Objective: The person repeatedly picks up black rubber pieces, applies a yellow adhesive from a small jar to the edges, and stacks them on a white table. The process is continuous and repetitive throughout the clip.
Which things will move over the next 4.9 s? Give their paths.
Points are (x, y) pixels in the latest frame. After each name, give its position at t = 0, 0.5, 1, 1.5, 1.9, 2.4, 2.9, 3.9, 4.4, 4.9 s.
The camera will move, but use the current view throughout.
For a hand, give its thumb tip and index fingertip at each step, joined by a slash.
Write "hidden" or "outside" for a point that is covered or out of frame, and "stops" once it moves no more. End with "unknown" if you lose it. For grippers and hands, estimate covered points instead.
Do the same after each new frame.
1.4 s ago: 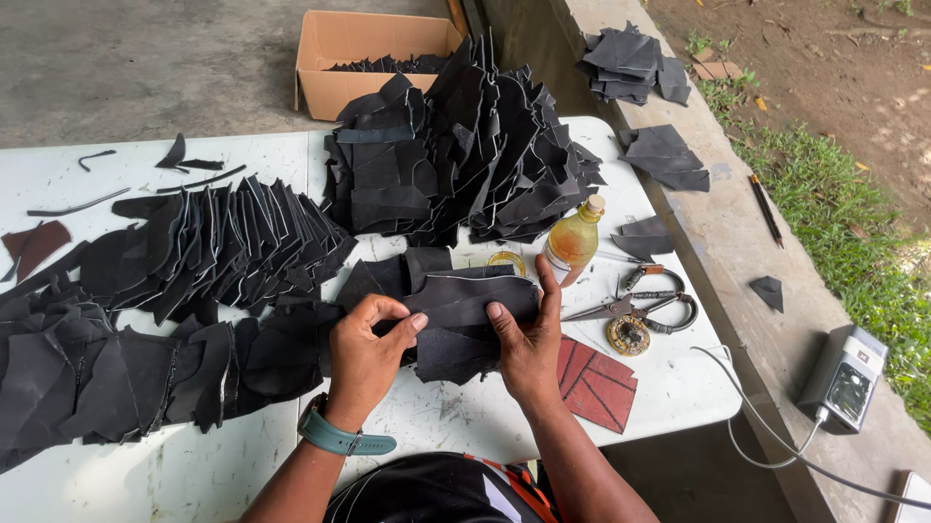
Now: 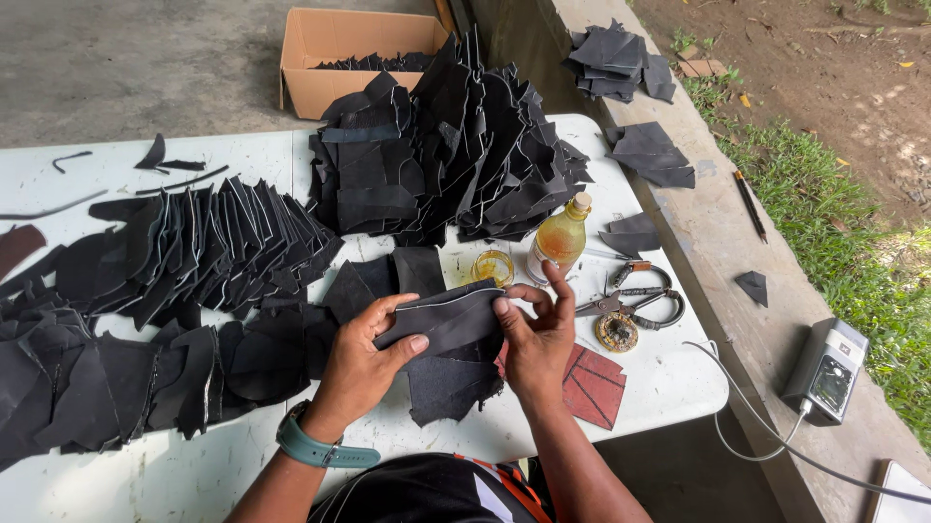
small bunch of black rubber pieces with white edges: (442, 320) (444, 327) (402, 323) (411, 332) (406, 323) (426, 326) (424, 328) (396, 321) (416, 330) (411, 328)
left hand: (428, 340)/(420, 297) (427, 342)/(424, 322) (379, 339)/(369, 335) (390, 348)/(380, 345) (389, 342)/(371, 346) (408, 346)/(392, 352) (404, 347)/(387, 358) (383, 341)/(361, 350) (401, 351)/(382, 360) (395, 350)/(379, 357)
right hand: (498, 305)/(543, 265) (497, 303)/(539, 258) (528, 305)/(510, 260) (528, 296)/(509, 281) (549, 291)/(492, 261) (478, 367)/(483, 286) (481, 338)/(483, 282) (526, 284)/(482, 272) (479, 369)/(474, 295) (460, 375)/(445, 313)

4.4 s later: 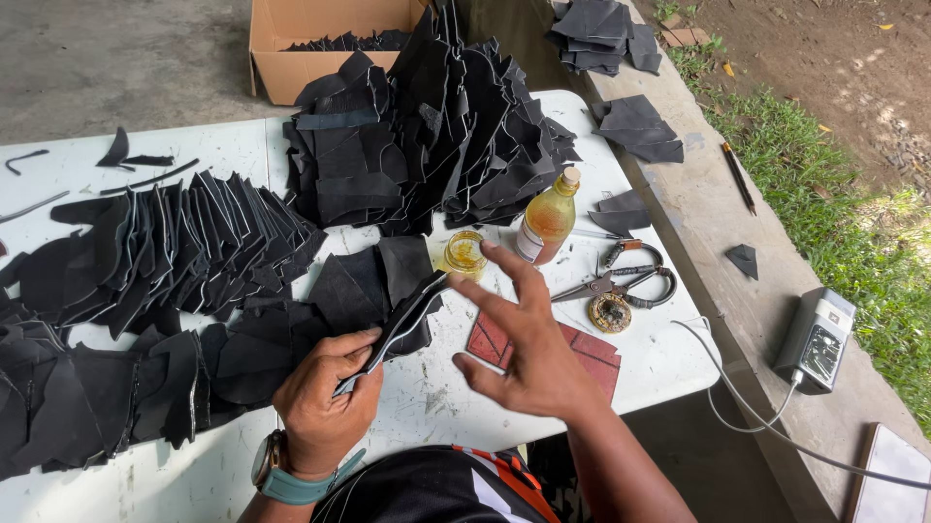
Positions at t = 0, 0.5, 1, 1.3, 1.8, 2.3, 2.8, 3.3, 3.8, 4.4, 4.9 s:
small bunch of black rubber pieces with white edges: (394, 327) (390, 325) (385, 326) (371, 324) (375, 324) (387, 324) (380, 327) stops
left hand: (380, 350)/(360, 360) (374, 349)/(356, 357) (372, 350)/(353, 361) (355, 343)/(335, 357) (357, 349)/(338, 358) (370, 345)/(349, 361) (371, 343)/(352, 353) (370, 343)/(349, 353) (365, 345)/(343, 358) stops
right hand: (462, 364)/(453, 288) (442, 371)/(423, 308) (431, 381)/(409, 326) (498, 301)/(476, 253) (512, 283)/(470, 253) (470, 367)/(445, 285) (429, 395)/(386, 348) (417, 384)/(381, 347) (488, 286)/(474, 259) (501, 282)/(466, 257) (524, 295)/(481, 265)

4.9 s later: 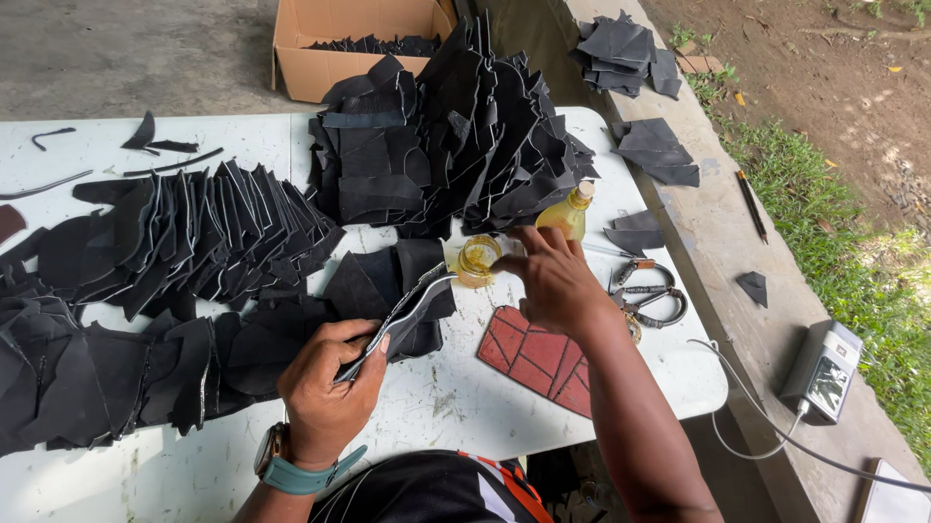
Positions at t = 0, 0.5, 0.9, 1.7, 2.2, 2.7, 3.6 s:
right hand: (538, 299)/(496, 267) (487, 346)/(479, 274) (471, 354)/(447, 302) (437, 367)/(400, 321) (485, 338)/(472, 278) (436, 378)/(388, 342) (432, 375)/(394, 335)

